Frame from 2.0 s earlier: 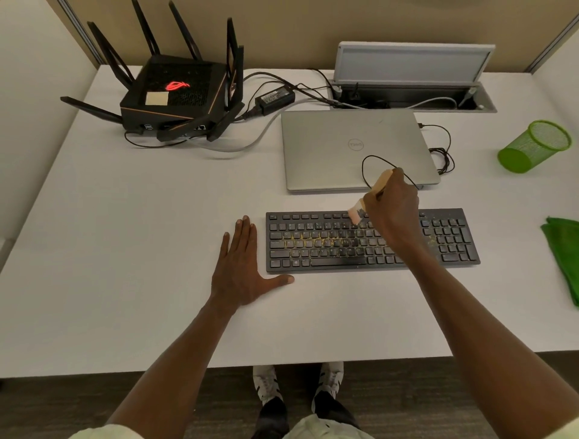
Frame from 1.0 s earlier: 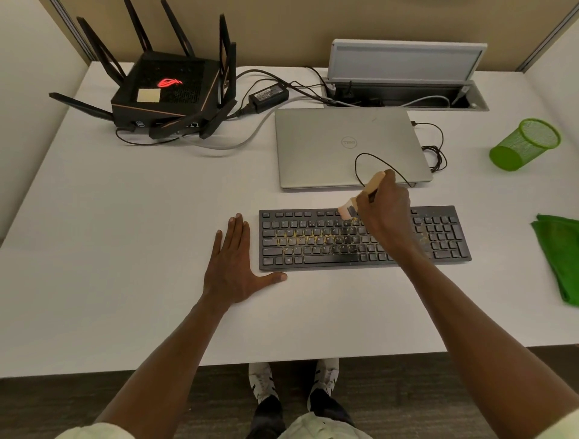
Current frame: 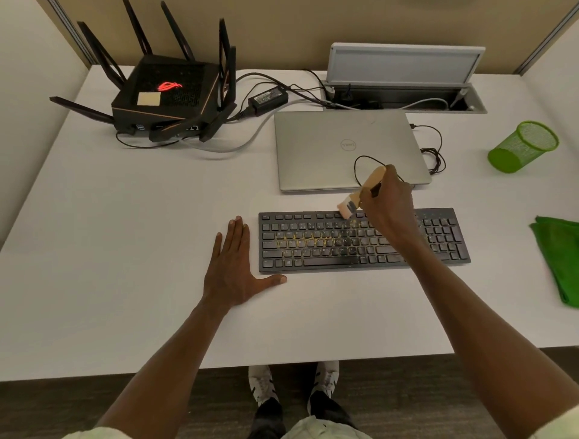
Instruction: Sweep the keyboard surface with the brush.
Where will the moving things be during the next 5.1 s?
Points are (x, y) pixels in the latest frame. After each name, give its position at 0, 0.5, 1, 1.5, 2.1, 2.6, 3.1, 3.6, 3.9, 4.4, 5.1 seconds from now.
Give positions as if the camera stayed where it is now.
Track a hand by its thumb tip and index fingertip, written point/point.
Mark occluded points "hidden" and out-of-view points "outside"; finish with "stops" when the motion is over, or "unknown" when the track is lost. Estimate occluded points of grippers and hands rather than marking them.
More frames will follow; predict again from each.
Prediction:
small wooden-handled paintbrush: (361, 194) (370, 199) (387, 196) (374, 203) (370, 209) (365, 205) (359, 201) (361, 209) (349, 211) (363, 210) (363, 210)
right hand: (370, 186)/(378, 179) (378, 193)/(385, 186) (396, 191)/(404, 186) (380, 197)/(389, 192) (374, 205)/(385, 199) (371, 198)/(381, 193) (364, 196)/(373, 192) (364, 200)/(372, 194) (359, 208)/(356, 202) (369, 209)/(364, 199) (371, 208)/(368, 201)

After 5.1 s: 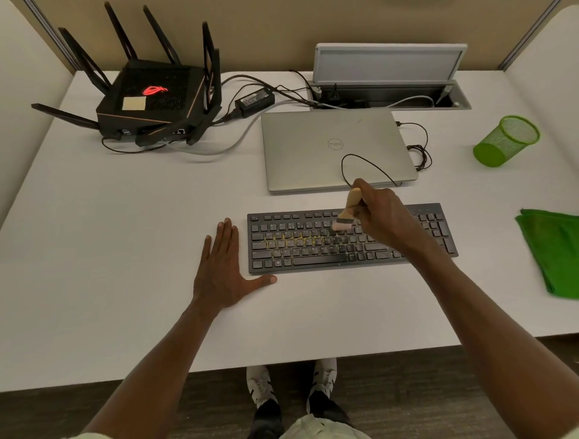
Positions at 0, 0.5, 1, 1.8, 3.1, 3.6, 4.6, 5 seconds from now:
small wooden-handled paintbrush: (349, 208) (353, 199) (353, 203) (361, 199) (373, 205) (366, 208) (370, 202) (378, 189)
right hand: (357, 205)/(354, 199) (362, 192)/(364, 184) (358, 199)/(359, 190) (366, 192)/(370, 183) (377, 198)/(384, 188) (370, 205)/(368, 193) (376, 198)/(373, 192) (385, 183)/(387, 173)

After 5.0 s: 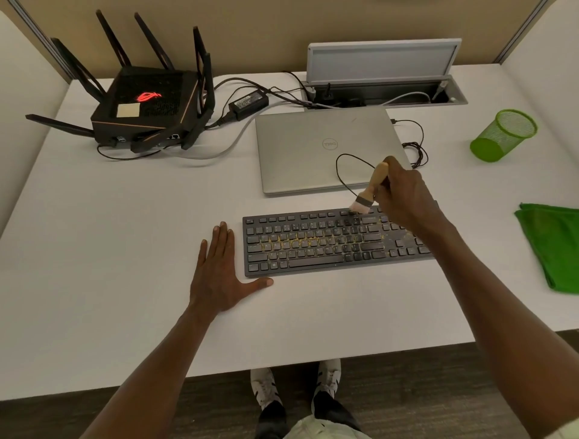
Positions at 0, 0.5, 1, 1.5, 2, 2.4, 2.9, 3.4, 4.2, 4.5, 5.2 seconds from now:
small wooden-handled paintbrush: (371, 188) (363, 194) (357, 193) (360, 201) (355, 195) (358, 194) (364, 190) (372, 195) (383, 189) (382, 191) (386, 192)
right hand: (378, 182)/(380, 172) (372, 190)/(371, 181) (364, 189)/(362, 182) (369, 194)/(365, 190) (363, 188)/(360, 187) (367, 190)/(363, 185) (373, 186)/(372, 182) (378, 188)/(383, 178) (393, 181)/(397, 176) (392, 184)/(396, 179) (397, 187)/(401, 181)

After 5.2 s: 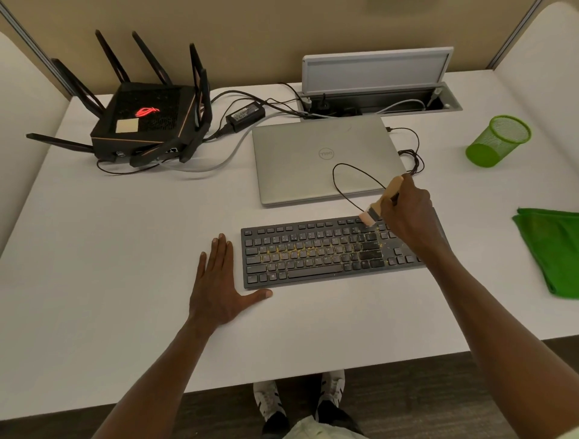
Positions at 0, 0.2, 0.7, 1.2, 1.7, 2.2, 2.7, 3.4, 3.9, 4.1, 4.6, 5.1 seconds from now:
small wooden-handled paintbrush: (383, 201) (382, 196) (393, 200) (377, 211) (379, 214) (365, 215) (367, 219) (374, 217) (382, 209) (387, 216) (387, 208) (395, 207)
right hand: (393, 196)/(397, 190) (392, 191)/(397, 186) (401, 195)/(408, 188) (384, 207)/(390, 201) (386, 211)/(393, 204) (372, 212)/(378, 205) (375, 213)/(372, 213) (384, 210)/(379, 208) (391, 209)/(390, 201) (398, 213)/(394, 206) (396, 206)/(397, 202) (404, 205)/(410, 200)

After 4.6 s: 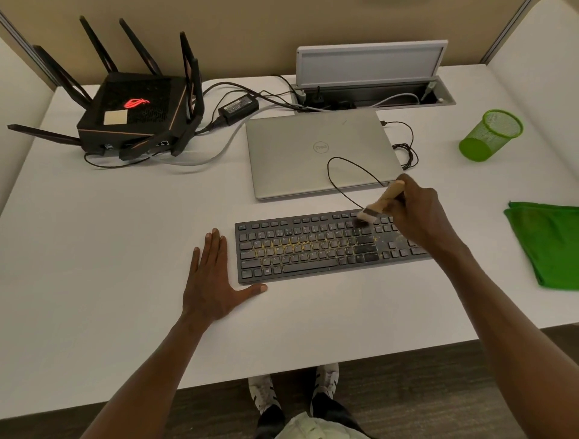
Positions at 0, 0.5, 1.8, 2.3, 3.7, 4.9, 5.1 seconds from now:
small wooden-handled paintbrush: (382, 202) (390, 201) (392, 208) (386, 198) (335, 196) (287, 204) (313, 202)
right hand: (391, 200)/(392, 196) (399, 199)/(405, 194) (402, 201)/(407, 198) (398, 193)/(400, 189) (341, 190)/(343, 186) (289, 198)/(294, 192) (317, 196)/(321, 192)

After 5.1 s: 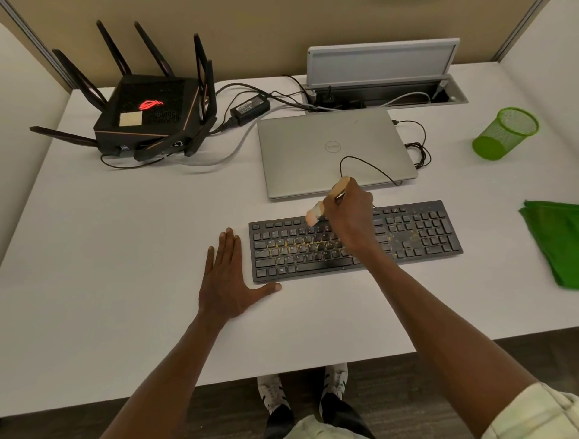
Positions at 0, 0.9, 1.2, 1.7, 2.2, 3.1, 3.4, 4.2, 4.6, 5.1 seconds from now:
small wooden-handled paintbrush: (327, 201) (392, 189) (324, 195) (264, 219) (269, 227) (291, 209) (280, 214) (326, 204) (353, 206) (361, 205)
right hand: (331, 195)/(335, 191) (402, 178)/(398, 183) (330, 191)/(327, 190) (269, 217)/(265, 218) (273, 224)/(268, 225) (291, 204)/(296, 195) (283, 209)/(285, 204) (331, 200)/(333, 197) (357, 199)/(359, 201) (366, 199)/(368, 200)

